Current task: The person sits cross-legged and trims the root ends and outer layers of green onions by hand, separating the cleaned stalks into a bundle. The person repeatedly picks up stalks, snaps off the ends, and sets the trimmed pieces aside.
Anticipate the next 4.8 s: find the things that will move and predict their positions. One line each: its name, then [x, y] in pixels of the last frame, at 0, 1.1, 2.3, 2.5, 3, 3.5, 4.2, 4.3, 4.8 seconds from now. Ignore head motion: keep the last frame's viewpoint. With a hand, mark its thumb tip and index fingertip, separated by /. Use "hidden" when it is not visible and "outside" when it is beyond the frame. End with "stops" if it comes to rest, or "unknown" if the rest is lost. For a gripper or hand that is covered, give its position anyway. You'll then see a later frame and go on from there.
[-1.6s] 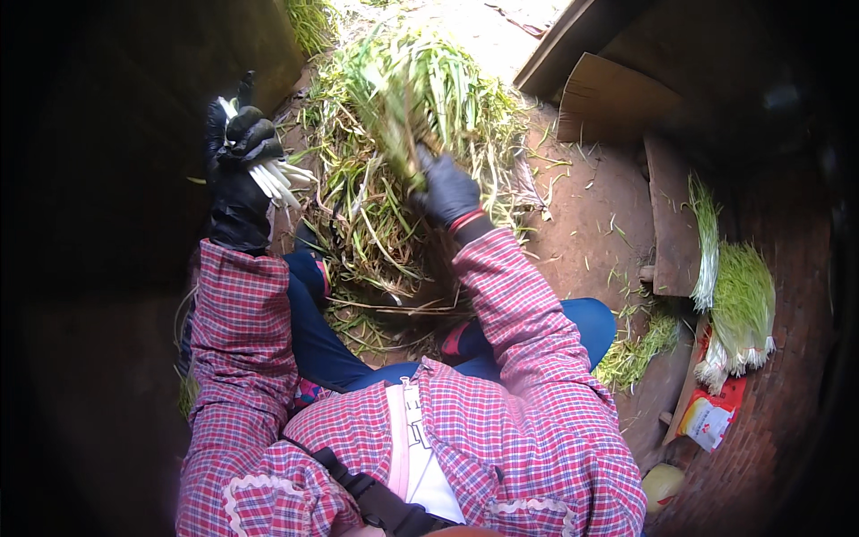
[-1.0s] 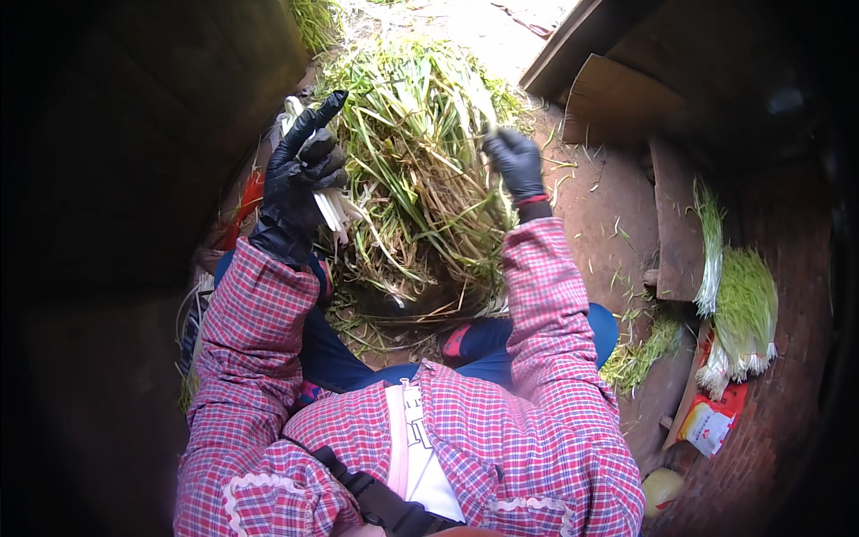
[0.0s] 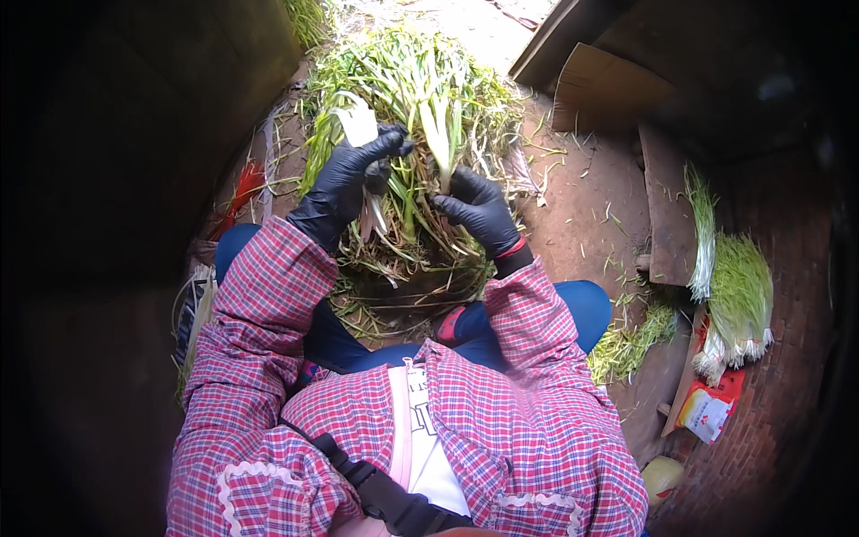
bundle of trimmed green onions: [361, 141] [394, 154] [324, 123] [308, 124] [298, 140] [233, 140] [353, 139] [370, 141] [373, 145]
green onion stalk: [444, 168] [418, 180] [378, 147] [363, 140] [320, 140] hidden hidden hidden hidden
green onion stalk: hidden hidden hidden hidden hidden [507, 127] [482, 176] [472, 179] [422, 175]
left hand: [396, 139]/[401, 135] [427, 177]/[424, 164] [338, 99]/[349, 103] [314, 87]/[329, 86] [286, 100]/[291, 110] [191, 102]/[211, 112] [381, 125]/[394, 128] [405, 143]/[411, 144] [417, 159]/[412, 150]
right hand: [439, 203]/[438, 179] [435, 172]/[431, 167] [478, 174]/[485, 145] [394, 193]/[390, 166] [434, 135]/[443, 137] [523, 130]/[514, 119] [493, 190]/[473, 172] [481, 200]/[461, 179] [434, 182]/[432, 179]

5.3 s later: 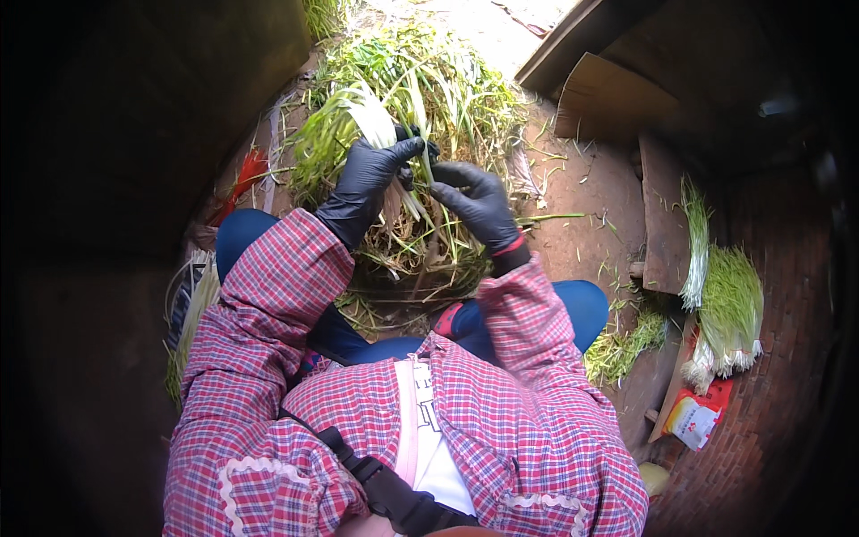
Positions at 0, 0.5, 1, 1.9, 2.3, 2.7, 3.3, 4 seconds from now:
bundle of trimmed green onions: [377, 134] [375, 132] [390, 138] [329, 123] [349, 144] [379, 133] [388, 136] [356, 122]
green onion stalk: [427, 172] [445, 133] [411, 162] [373, 131] hidden hidden hidden hidden
green onion stalk: hidden hidden hidden [478, 130] [500, 168] [427, 181] [434, 183] [418, 161]
left hand: [416, 140]/[415, 134] [409, 143]/[408, 134] [420, 145]/[427, 148] [325, 88]/[346, 85] [357, 101]/[379, 96] [418, 152]/[414, 139] [422, 159]/[423, 145] [387, 111]/[396, 111]
right hand: [444, 188]/[442, 178] [446, 166]/[442, 143] [411, 195]/[411, 166] [477, 151]/[479, 152] [485, 201]/[483, 155] [431, 238]/[430, 202] [431, 185]/[428, 176] [491, 182]/[499, 146]

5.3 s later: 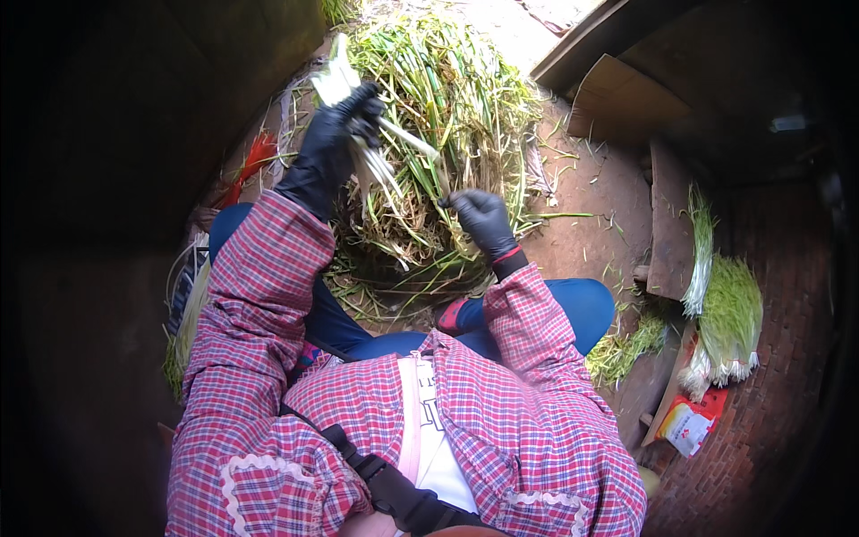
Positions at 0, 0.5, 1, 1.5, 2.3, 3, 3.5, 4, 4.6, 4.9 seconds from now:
bundle of trimmed green onions: [349, 114] [330, 107] [392, 119] [411, 137] [363, 112] [359, 103] [383, 111] [365, 111] [365, 123] [387, 113]
green onion stalk: hidden [464, 150] [487, 161] [454, 171] [438, 149] [400, 145] [442, 178] hidden hidden hidden
green onion stalk: hidden hidden hidden hidden hidden hidden hidden hidden [520, 128] [497, 150]
left hand: [367, 89]/[375, 94] [340, 63]/[354, 61] [428, 126]/[427, 121] [444, 159]/[442, 142] [389, 100]/[400, 99] [380, 88]/[398, 92] [401, 108]/[413, 115] [360, 73]/[371, 64] [372, 79]/[387, 74] [415, 104]/[419, 101]
right hand: [452, 195]/[446, 195] [469, 182]/[470, 180] [488, 191]/[485, 180] [466, 188]/[461, 180] [509, 215]/[515, 220] [439, 225]/[419, 213] [485, 226]/[472, 217] [481, 131]/[497, 128] [513, 144]/[509, 145] [481, 163]/[467, 151]

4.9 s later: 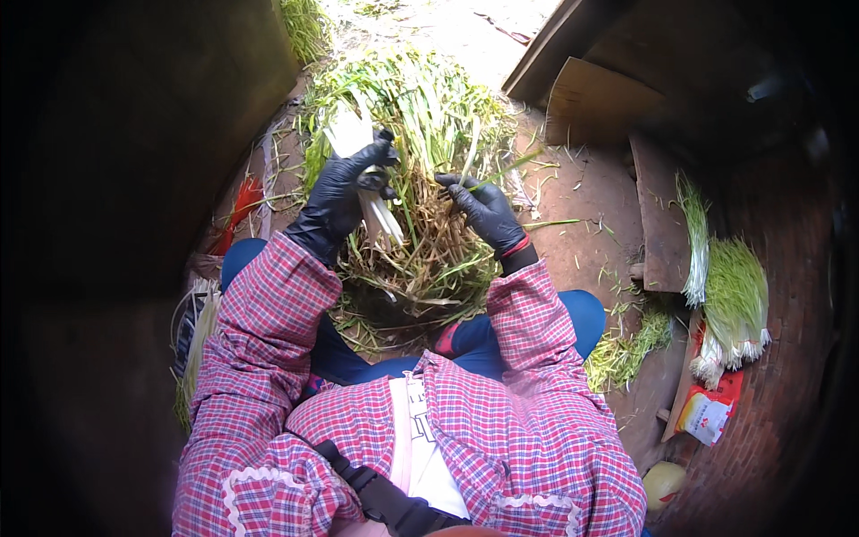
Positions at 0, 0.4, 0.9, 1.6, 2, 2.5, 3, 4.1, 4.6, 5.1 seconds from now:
bundle of trimmed green onions: [357, 154] [362, 153] [355, 142] [304, 141] [347, 157] [335, 150] [351, 164] [364, 157] [340, 177] [370, 170]
green onion stalk: [466, 175] [414, 191] [392, 163] [361, 171] [401, 193] hidden hidden hidden hidden hidden
green onion stalk: hidden hidden hidden hidden hidden [445, 169] [500, 178] [411, 165] [545, 150] [405, 192]
left hand: [380, 144]/[385, 139] [393, 158]/[392, 151] [384, 145]/[389, 138] [308, 100]/[325, 98] [367, 141]/[380, 141] [327, 111]/[342, 95] [358, 125]/[377, 112] [383, 138]/[393, 139] [361, 141]/[379, 130] [383, 154]/[407, 159]
right hand: [452, 189]/[438, 179] [432, 223]/[433, 220] [431, 166]/[423, 149] [398, 229]/[386, 221] [419, 211]/[411, 199] [441, 183]/[444, 191] [498, 183]/[485, 171] [425, 191]/[425, 171] [557, 138]/[545, 128] [431, 220]/[429, 223]

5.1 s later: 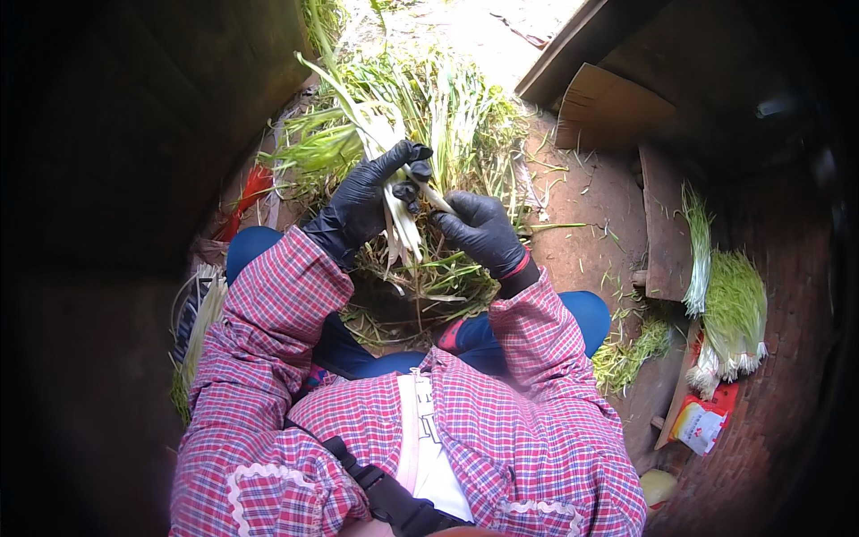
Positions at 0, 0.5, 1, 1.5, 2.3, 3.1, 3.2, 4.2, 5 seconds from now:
bundle of trimmed green onions: [388, 161] [331, 151] [359, 154] [376, 160] [410, 163] [359, 153] [363, 149] [367, 158] [324, 141]
green onion stalk: [421, 185] [409, 165] [395, 167] hidden hidden hidden hidden hidden hidden
green onion stalk: hidden hidden [447, 164] [499, 183] [451, 192] [498, 189] [494, 187] [403, 170] [375, 163]
left hand: [402, 145]/[425, 152] [336, 114]/[349, 111] [369, 116]/[381, 119] [387, 131]/[400, 125] [447, 187]/[444, 172] [395, 164]/[394, 155] [396, 163]/[396, 153] [381, 134]/[392, 139] [328, 99]/[343, 93]
right hand: [446, 216]/[444, 218] [545, 242]/[548, 201] [446, 184]/[460, 188] [491, 203]/[484, 187] [456, 202]/[450, 199] [503, 188]/[497, 174] [492, 192]/[486, 180] [461, 205]/[455, 171] [403, 226]/[396, 225]

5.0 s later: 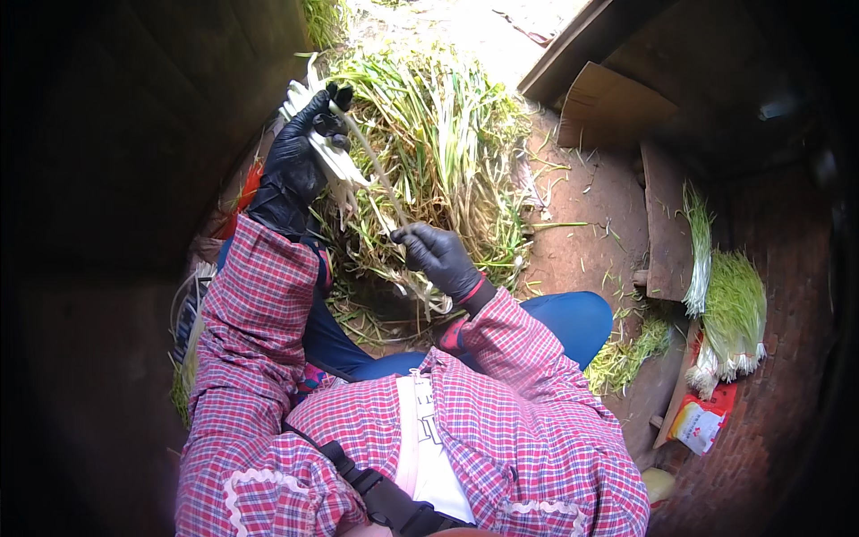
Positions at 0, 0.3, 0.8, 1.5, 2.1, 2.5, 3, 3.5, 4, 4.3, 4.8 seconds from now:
bundle of trimmed green onions: [323, 141] [369, 156] [369, 160] [407, 161] [389, 147] [367, 149] [340, 153] [367, 158] [361, 155] [387, 160] [378, 169]
green onion stalk: hidden hidden [518, 169] [447, 192] [435, 167] [515, 163] [514, 146] [425, 191] [406, 161] [417, 179] hidden
green onion stalk: hidden hidden hidden hidden hidden hidden hidden hidden hidden [465, 147] [558, 167]
left hand: [327, 98]/[343, 92] [379, 137]/[393, 128] [380, 136]/[393, 126] [440, 178]/[437, 164] [420, 152]/[422, 146] [400, 154]/[406, 141] [366, 126]/[370, 116] [390, 156]/[389, 148] [378, 112]/[391, 102] [409, 135]/[415, 134] [388, 137]/[405, 126]
right hand: [404, 227]/[397, 226] [419, 173]/[414, 191] [502, 170]/[500, 165] [453, 211]/[448, 202] [450, 185]/[445, 181] [520, 148]/[510, 144] [507, 168]/[497, 169] [503, 239]/[498, 226] [449, 219]/[446, 204] [464, 168]/[467, 170] [540, 183]/[531, 172]

